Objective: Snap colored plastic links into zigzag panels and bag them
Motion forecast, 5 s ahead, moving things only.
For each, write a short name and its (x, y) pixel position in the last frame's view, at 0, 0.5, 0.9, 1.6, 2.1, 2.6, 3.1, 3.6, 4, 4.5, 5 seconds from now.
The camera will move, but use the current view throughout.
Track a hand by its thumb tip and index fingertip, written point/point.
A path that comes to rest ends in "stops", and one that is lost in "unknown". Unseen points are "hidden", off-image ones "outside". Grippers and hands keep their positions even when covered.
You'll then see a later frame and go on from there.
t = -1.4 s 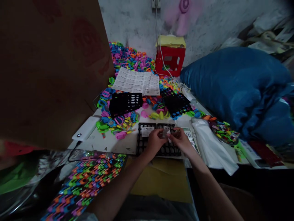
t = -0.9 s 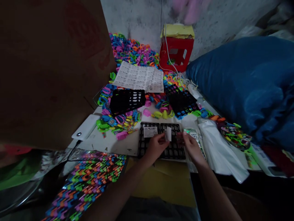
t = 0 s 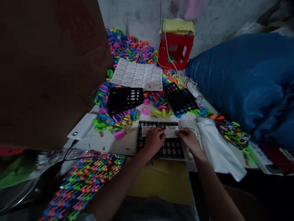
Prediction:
left hand: (165, 134)/(166, 131) (162, 137)/(165, 132) (162, 136)/(163, 127) (167, 141)/(172, 135) (165, 138)/(167, 130) (173, 149)/(168, 131) (172, 146)/(169, 131) unknown
right hand: (177, 131)/(177, 130) (178, 134)/(176, 131) (179, 136)/(178, 134) (177, 134)/(176, 130) (176, 138)/(168, 131) (174, 145)/(171, 136) (204, 134)/(198, 131) (214, 159)/(205, 154) (207, 160)/(202, 152) (206, 161)/(202, 153) (205, 161)/(201, 153)

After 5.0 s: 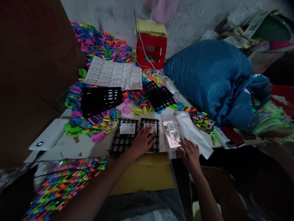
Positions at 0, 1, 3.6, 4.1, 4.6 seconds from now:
right hand: (182, 149)/(179, 143) (182, 146)/(179, 142) (187, 188)/(176, 176) (182, 148)/(180, 148) (180, 146)/(179, 145)

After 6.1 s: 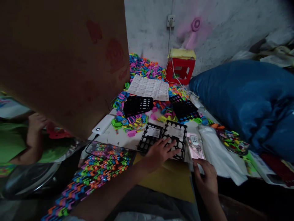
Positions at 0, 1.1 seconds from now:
black plastic grid panel: (174, 140) (152, 141)
white printed sticker label: (175, 132) (153, 135)
yellow sticker backing sheet: (165, 178) (154, 174)
left hand: (167, 155)/(178, 150) (151, 158)/(155, 150)
right hand: (194, 164)/(193, 161) (175, 168)/(171, 162)

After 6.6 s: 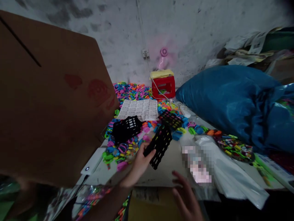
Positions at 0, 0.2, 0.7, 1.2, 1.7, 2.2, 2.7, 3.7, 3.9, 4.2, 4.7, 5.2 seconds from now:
black plastic grid panel: (158, 145) (153, 162) (155, 174) (145, 174) (148, 173) stops
black plastic grid panel: (160, 147) (157, 163) (159, 174) (170, 174) (174, 172) stops
white printed sticker label: (153, 195) (153, 195) (153, 195) (153, 195) (153, 195) (154, 204) (159, 210) (152, 156) (151, 157) (152, 157) (155, 159) (153, 161)
yellow sticker backing sheet: (154, 206) (154, 206) (154, 206) (154, 206) (154, 206) outside outside outside outside outside outside outside
left hand: (155, 149)/(152, 146) (157, 175)/(151, 169) (151, 180)/(154, 176) (139, 174)/(137, 167) (145, 201)/(151, 196) (149, 210)/(156, 207) (156, 206)/(163, 198) (152, 157)/(148, 155) (150, 157)/(148, 155) (151, 158)/(148, 154) (151, 167)/(158, 157) (161, 181)/(164, 166)
right hand: (171, 189)/(170, 174) (161, 171)/(166, 159) (157, 174)/(169, 159) (179, 171)/(179, 162) (178, 202)/(172, 196) (160, 196)/(161, 181) (169, 201)/(166, 202) (165, 200)/(161, 198) (165, 199)/(161, 198) (163, 200)/(162, 201) (163, 204)/(161, 205) (163, 207)/(162, 209)

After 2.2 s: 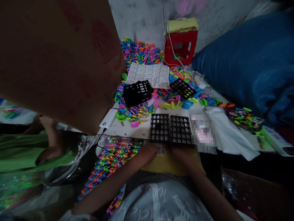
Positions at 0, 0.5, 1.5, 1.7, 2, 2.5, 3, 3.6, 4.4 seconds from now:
white printed sticker label: (160, 150) (165, 153) (160, 118) (159, 119) (160, 119) stops
white printed sticker label: (147, 150) (147, 150) (147, 150) (147, 150) (147, 150) (147, 150) (147, 150) (149, 155) (154, 127)
left hand: (156, 153)/(161, 152) (162, 151)/(168, 147) (160, 119)/(157, 117) (158, 119)/(156, 118) (158, 120)/(156, 117) (158, 127)/(165, 120) (167, 136)/(171, 126) (149, 149)/(155, 146) (154, 126)/(150, 125)
right hand: (165, 145)/(167, 137) (173, 149)/(170, 149) (169, 148)/(166, 147) (170, 147)/(166, 147) (168, 148)/(167, 148) (168, 150)/(166, 151) (168, 151)/(166, 153) (168, 148)/(169, 152) (173, 144)/(172, 138)

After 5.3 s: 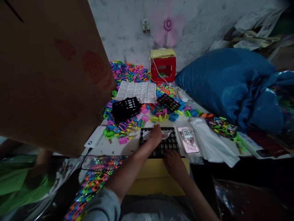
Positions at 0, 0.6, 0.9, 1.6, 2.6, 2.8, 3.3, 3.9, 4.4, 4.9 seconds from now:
black plastic grid panel: (147, 142) (147, 142) (147, 142) (147, 145) (149, 145) (146, 144) (123, 110) (123, 110) hidden hidden
black plastic grid panel: (169, 142) (169, 142) (168, 142) (167, 144) (152, 142) (149, 140) (124, 108) (124, 107) (121, 110) (121, 110)
white printed sticker label: (165, 134) (167, 133) (168, 134) (164, 137) (153, 136) (151, 134) hidden hidden hidden hidden
yellow sticker backing sheet: (158, 177) (158, 177) (158, 177) (158, 177) (158, 177) (158, 177) (156, 175) (158, 175) (157, 169) (159, 162)
left hand: (163, 135)/(161, 129) (174, 146)/(175, 138) (175, 147)/(179, 142) (150, 145)/(147, 134) (146, 142)/(147, 140) (146, 141)/(146, 136) (124, 111)/(126, 104) (127, 115)/(126, 107) (136, 162)/(140, 158) (123, 175)/(129, 176)
right hand: (166, 159)/(162, 154) (166, 159)/(162, 154) (166, 160)/(161, 155) (166, 160)/(163, 155) (151, 153)/(148, 148) (152, 154)/(147, 148) (164, 166)/(159, 159) (165, 166)/(161, 165) (164, 162)/(163, 149) (202, 180)/(184, 158)

